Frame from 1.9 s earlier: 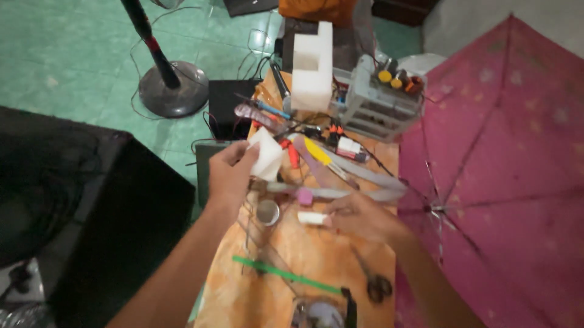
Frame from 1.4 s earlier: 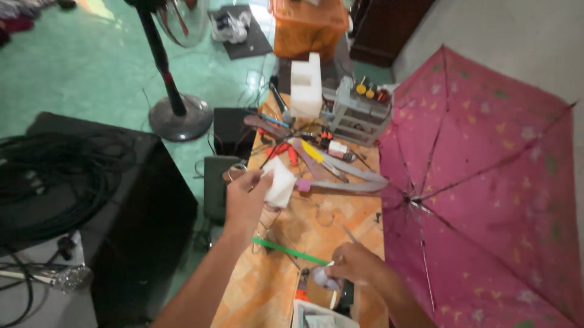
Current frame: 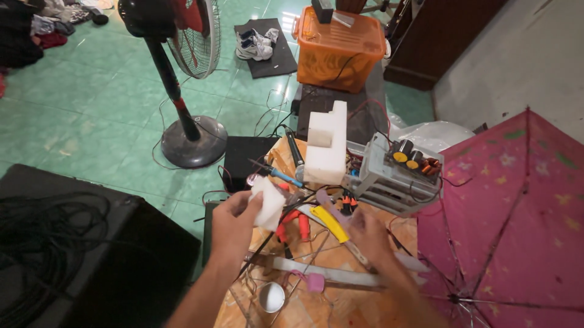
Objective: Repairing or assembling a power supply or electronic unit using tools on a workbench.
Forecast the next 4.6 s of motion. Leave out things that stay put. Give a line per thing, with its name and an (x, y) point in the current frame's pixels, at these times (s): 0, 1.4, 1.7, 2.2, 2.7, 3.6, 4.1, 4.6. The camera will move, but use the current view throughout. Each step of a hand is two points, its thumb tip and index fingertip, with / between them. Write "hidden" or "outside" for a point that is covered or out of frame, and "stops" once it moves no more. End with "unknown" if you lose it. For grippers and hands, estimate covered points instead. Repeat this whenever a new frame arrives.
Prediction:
white foam piece: (267, 203) (237, 213) (257, 220) (251, 241) (227, 289) outside outside outside
translucent purple strip: (336, 212) (324, 262) (324, 262) (318, 266) (330, 271) stops
steel ruler: (246, 304) (246, 304) (246, 304) (246, 304) (246, 304) outside outside outside
left hand: (259, 196)/(262, 194) (228, 207)/(232, 206) (247, 214)/(251, 213) (241, 235)/(245, 231) (214, 284)/(221, 276) outside outside outside
right hand: (350, 227)/(355, 225) (341, 210)/(343, 212) (343, 247)/(348, 233) (329, 283)/(327, 264) outside (318, 324)/(310, 295) outside outside

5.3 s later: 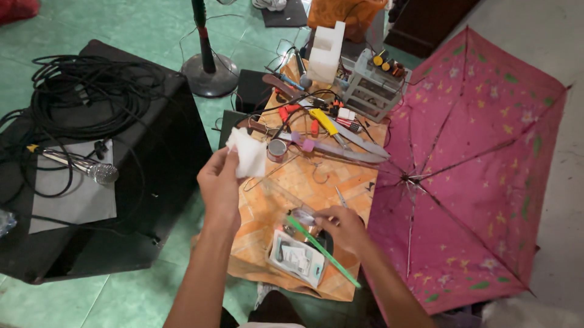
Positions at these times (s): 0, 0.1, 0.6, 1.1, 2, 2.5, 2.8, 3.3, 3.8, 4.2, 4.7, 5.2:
white foam piece: (247, 154) (249, 155) (246, 160) (253, 154) (251, 171) (258, 175) (256, 174) (252, 172) (222, 178) (229, 175) (207, 168) (194, 189)
green plastic ruler: (323, 251) (339, 266) (339, 266) (339, 266) (351, 264) (353, 264) (355, 264) (374, 208) (278, 243) (290, 231) (253, 225) (253, 225)
steel ruler: (299, 203) (303, 197) (298, 200) (315, 162) (289, 208) (256, 227) (256, 227) (256, 227) (256, 227) (256, 227) (256, 227) (252, 220)
left hand: (233, 151)/(241, 147) (235, 153)/(242, 149) (232, 157)/(239, 155) (240, 152)/(245, 149) (239, 167)/(245, 166) (246, 171)/(250, 170) (244, 171)/(248, 169) (239, 169)/(244, 165) (205, 177)/(212, 170) (215, 172)/(219, 166) (191, 169)/(198, 164) (179, 189)/(184, 186)
right hand: (319, 222)/(317, 216) (321, 219)/(319, 214) (324, 231)/(323, 224) (318, 200)/(316, 197) (312, 245)/(313, 239) (348, 275)/(344, 261) (348, 268)/(350, 262) (367, 190)/(368, 185) (292, 228)/(293, 222) (302, 222)/(306, 218) (273, 174)/(271, 163) (248, 221)/(250, 214)

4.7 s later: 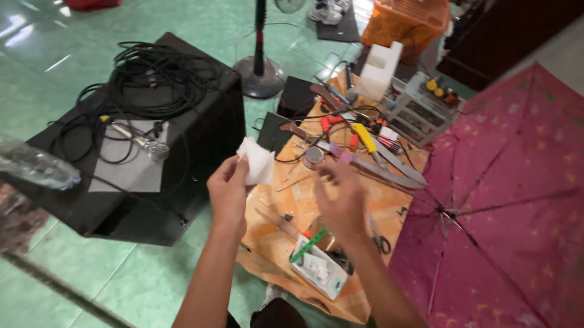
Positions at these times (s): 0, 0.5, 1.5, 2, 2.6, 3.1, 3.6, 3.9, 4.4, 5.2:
white foam piece: (256, 162) (241, 179) (286, 182) (272, 178) (260, 168) (248, 168) (230, 181) (222, 182) (220, 180) (288, 187)
steel ruler: (282, 224) (281, 220) (471, 201) (326, 219) (324, 206) (324, 206) (291, 215) (291, 212) (299, 196) (289, 188)
left hand: (243, 160)/(249, 156) (229, 177)/(232, 174) (275, 176)/(280, 173) (260, 173)/(267, 170) (247, 165)/(253, 162) (236, 164)/(241, 162) (217, 178)/(221, 175) (208, 181)/(211, 177) (203, 179)/(213, 179) (281, 181)/(286, 178)
right hand: (318, 178)/(319, 167) (277, 220)/(280, 214) (473, 202)/(476, 207) (324, 229)/(324, 224) (334, 210)/(356, 189) (279, 219)/(274, 206) (286, 225)/(283, 220) (288, 224)/(282, 210) (288, 193)/(286, 187) (296, 169)/(292, 165)

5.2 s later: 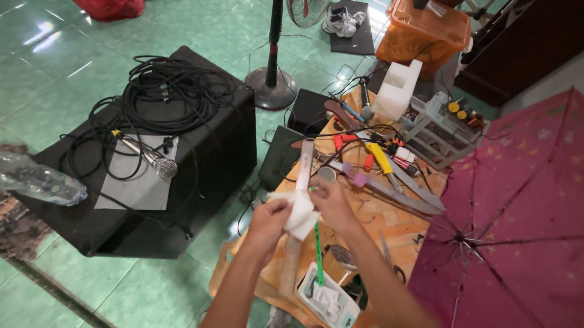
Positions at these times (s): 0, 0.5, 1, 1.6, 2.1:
white foam piece: (298, 213) (283, 210) (281, 192) (303, 171) (366, 92)
green plastic ruler: (318, 238) (315, 231) (267, 196) (307, 181) (474, 100)
steel ruler: (299, 214) (278, 220) (277, 204) (319, 187) (422, 139)
left hand: (291, 207)/(296, 203) (277, 205)/(279, 202) (273, 189)/(278, 185) (290, 168)/(297, 163) (357, 85)/(358, 82)
right hand: (307, 193)/(303, 189) (312, 235)/(316, 237) (282, 210)/(277, 210) (323, 212)/(319, 198) (428, 154)/(422, 152)

